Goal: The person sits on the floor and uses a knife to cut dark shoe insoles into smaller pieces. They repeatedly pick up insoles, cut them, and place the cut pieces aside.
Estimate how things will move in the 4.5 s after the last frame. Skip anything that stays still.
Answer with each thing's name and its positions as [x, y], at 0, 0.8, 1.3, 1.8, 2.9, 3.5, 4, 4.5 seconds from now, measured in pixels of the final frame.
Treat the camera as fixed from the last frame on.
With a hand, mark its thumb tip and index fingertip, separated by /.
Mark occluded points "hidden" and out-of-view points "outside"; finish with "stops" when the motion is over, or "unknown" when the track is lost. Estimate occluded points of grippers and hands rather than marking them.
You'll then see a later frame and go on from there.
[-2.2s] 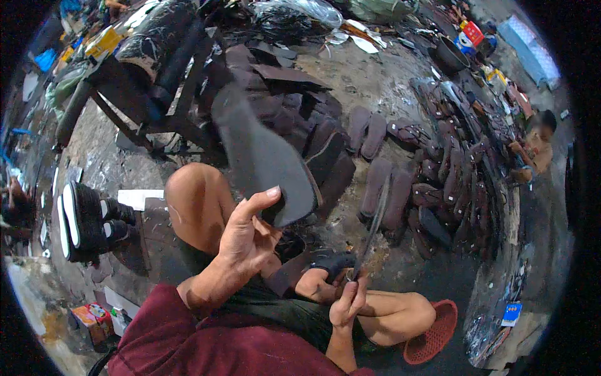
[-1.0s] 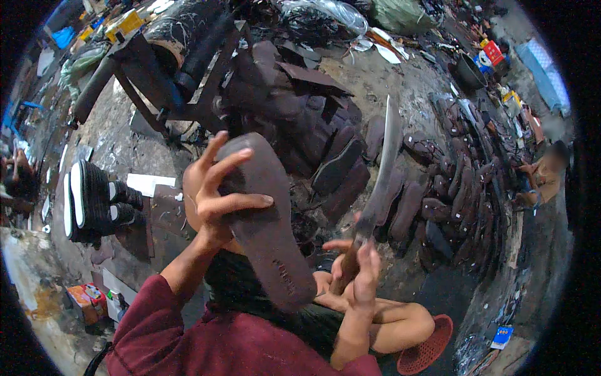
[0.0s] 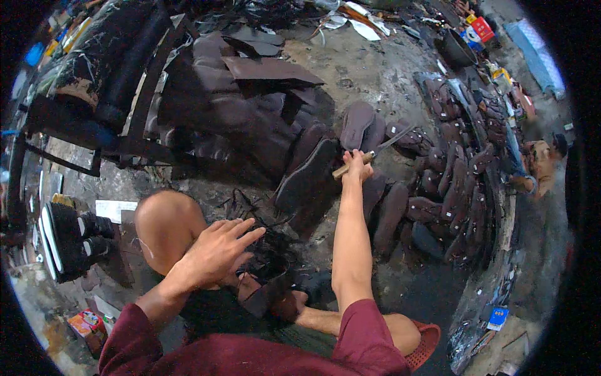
long curved knife: [385, 146] [340, 213] [261, 304] [216, 221] [210, 295] [325, 214] [276, 290] [207, 284]
dark brown and gray insole: [357, 125] [349, 142] stops
dark brown and gray insole: [306, 175] [242, 232] [203, 253] [213, 260] [227, 344] [210, 234] [204, 234] [197, 244]
left hand: [250, 257]/[263, 230] [216, 261]/[246, 228] [189, 278]/[191, 248] [203, 293]/[202, 258] [231, 336]/[235, 317] [233, 318]/[232, 270] [228, 299]/[229, 283] [209, 302]/[212, 288]
right hand: [354, 149]/[358, 150] [291, 260]/[306, 254] [300, 344]/[296, 329] [252, 280]/[246, 259] [291, 333]/[275, 318] [323, 307]/[335, 277] [298, 338]/[300, 322] [275, 326]/[262, 311]

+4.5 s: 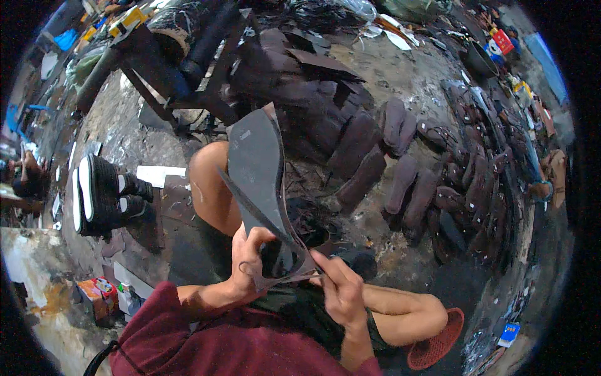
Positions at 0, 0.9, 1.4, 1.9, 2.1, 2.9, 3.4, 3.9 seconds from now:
long curved knife: [268, 224] [265, 127] [265, 108] [300, 264] [293, 216] [256, 239] [374, 142] [332, 240]
dark brown and gray insole: [261, 188] [262, 191] [264, 193] [243, 249] [250, 254] [277, 288] [287, 170] [292, 174]
left hand: [272, 234]/[275, 224] [277, 232]/[275, 214] [292, 260]/[285, 225] [247, 206]/[256, 206] [264, 220]/[270, 214] [303, 274]/[307, 254] [280, 199]/[305, 173] [297, 181]/[311, 184]
right hand: [326, 274]/[319, 252] [308, 198]/[302, 168] [309, 184]/[306, 149] [321, 291]/[321, 275] [325, 269]/[325, 248] [359, 268]/[342, 237] [372, 248]/[377, 214] [353, 289]/[353, 271]

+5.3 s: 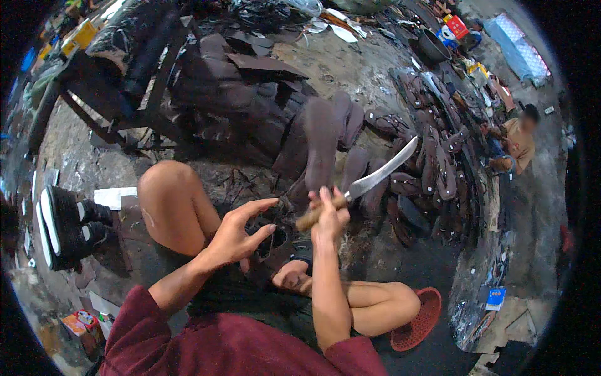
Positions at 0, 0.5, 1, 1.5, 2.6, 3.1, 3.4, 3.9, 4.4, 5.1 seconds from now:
long curved knife: [372, 180] [381, 132] [323, 137] [314, 159] [256, 265] [228, 209] [318, 163] [296, 221] [281, 232] [221, 192]
dark brown and gray insole: [320, 146] [358, 119] [352, 118] stops
dark brown and gray insole: [300, 191] [300, 191] [300, 191] [317, 175] [192, 268] [202, 265] [169, 221] [216, 167] [225, 198] [216, 208]
left hand: [273, 229]/[277, 202] [281, 231]/[287, 207] [282, 226]/[288, 203] [272, 220]/[274, 200] [189, 223]/[200, 219] [204, 232]/[211, 225] [173, 204]/[180, 191] [241, 171]/[254, 168] [240, 223]/[249, 204] [243, 261]/[241, 225]
right hand: [325, 190]/[334, 186] [359, 143]/[364, 143] [301, 131]/[318, 142] [285, 165]/[305, 167] [294, 302]/[290, 288] [278, 260]/[266, 238] [318, 221]/[312, 199] [313, 272]/[316, 252] [317, 276]/[315, 257] [275, 245]/[268, 218]

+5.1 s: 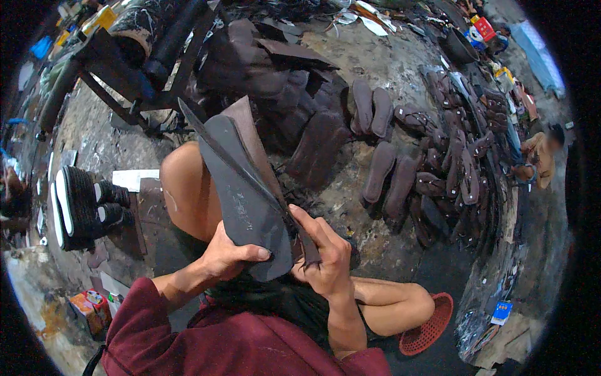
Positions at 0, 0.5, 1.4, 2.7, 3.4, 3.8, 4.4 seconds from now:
long curved knife: [249, 179] [249, 177] [275, 261] [318, 230] [244, 216] [285, 248] [322, 178]
dark brown and gray insole: [244, 196] [245, 200] [245, 271] [251, 164] [236, 199] [239, 201] [260, 150]
left hand: [267, 253]/[267, 214] [264, 261]/[265, 221] [241, 220]/[250, 217] [275, 182]/[284, 171] [267, 259]/[262, 239] [267, 254]/[259, 237] [275, 226]/[259, 182]
right hand: [302, 238]/[298, 208] [302, 229]/[298, 212] [312, 287]/[312, 273] [340, 279]/[343, 260] [300, 271]/[295, 248] [321, 283]/[317, 267] [313, 215]/[302, 205]

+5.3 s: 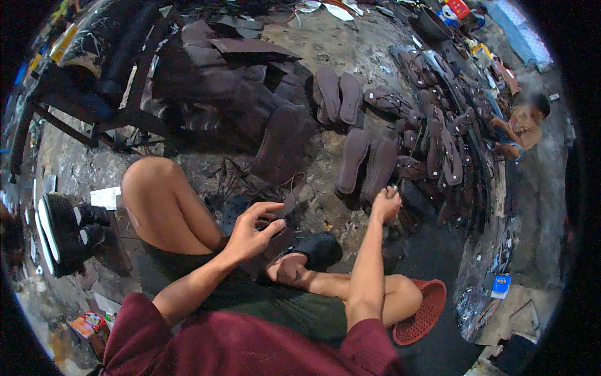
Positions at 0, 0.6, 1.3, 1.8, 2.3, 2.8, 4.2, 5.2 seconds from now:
long curved knife: [396, 180] [338, 141] [398, 180] [337, 211] [281, 264] [240, 218] [248, 175] [194, 214]
dark brown and gray insole: [274, 143] [261, 144] [231, 194] [205, 166] [192, 185] [185, 199] [192, 257] [176, 280]
dark brown and gray insole: [292, 151] [285, 156] [268, 145] [251, 134] [238, 152] [237, 169] [294, 182] [294, 182]
left hand: [277, 222]/[276, 204] [245, 193]/[230, 170] [204, 202]/[210, 198] [211, 188]/[196, 160] [198, 199]/[183, 176] [197, 219]/[188, 202] [181, 215]/[185, 198] [188, 239]/[201, 225]
right hand: [372, 184]/[380, 182] [289, 173]/[304, 173] [337, 203]/[336, 213] [321, 240]/[331, 223] [310, 311]/[308, 293] [272, 265]/[270, 252] [239, 285]/[250, 244] [266, 252]/[255, 229]

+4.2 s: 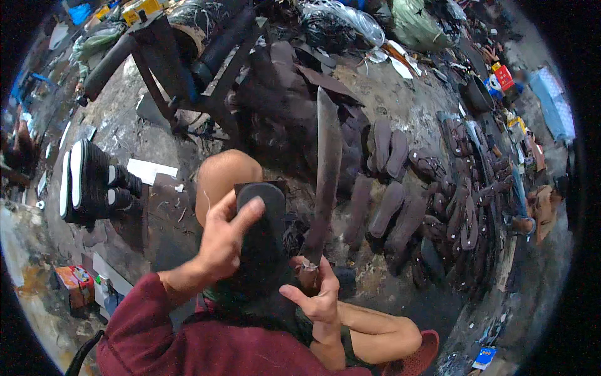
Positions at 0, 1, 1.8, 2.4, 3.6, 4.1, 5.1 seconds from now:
long curved knife: [324, 193] [263, 211] [360, 161] [306, 248] [271, 125] [285, 265] [356, 209]
dark brown and gray insole: [261, 246] [247, 267] [303, 160] [274, 189] [267, 202] [248, 265] [304, 283]
left hand: [264, 207]/[265, 194] [264, 229]/[274, 222] [324, 190]/[327, 181] [287, 233]/[292, 215] [283, 260]/[278, 231] [253, 228]/[265, 227] [279, 294]/[296, 284]
right hand: [285, 285]/[304, 252] [318, 261]/[318, 239] [354, 251]/[367, 226] [327, 291]/[331, 271] [306, 175]/[303, 151] [316, 296]/[316, 279] [343, 286]/[346, 262]

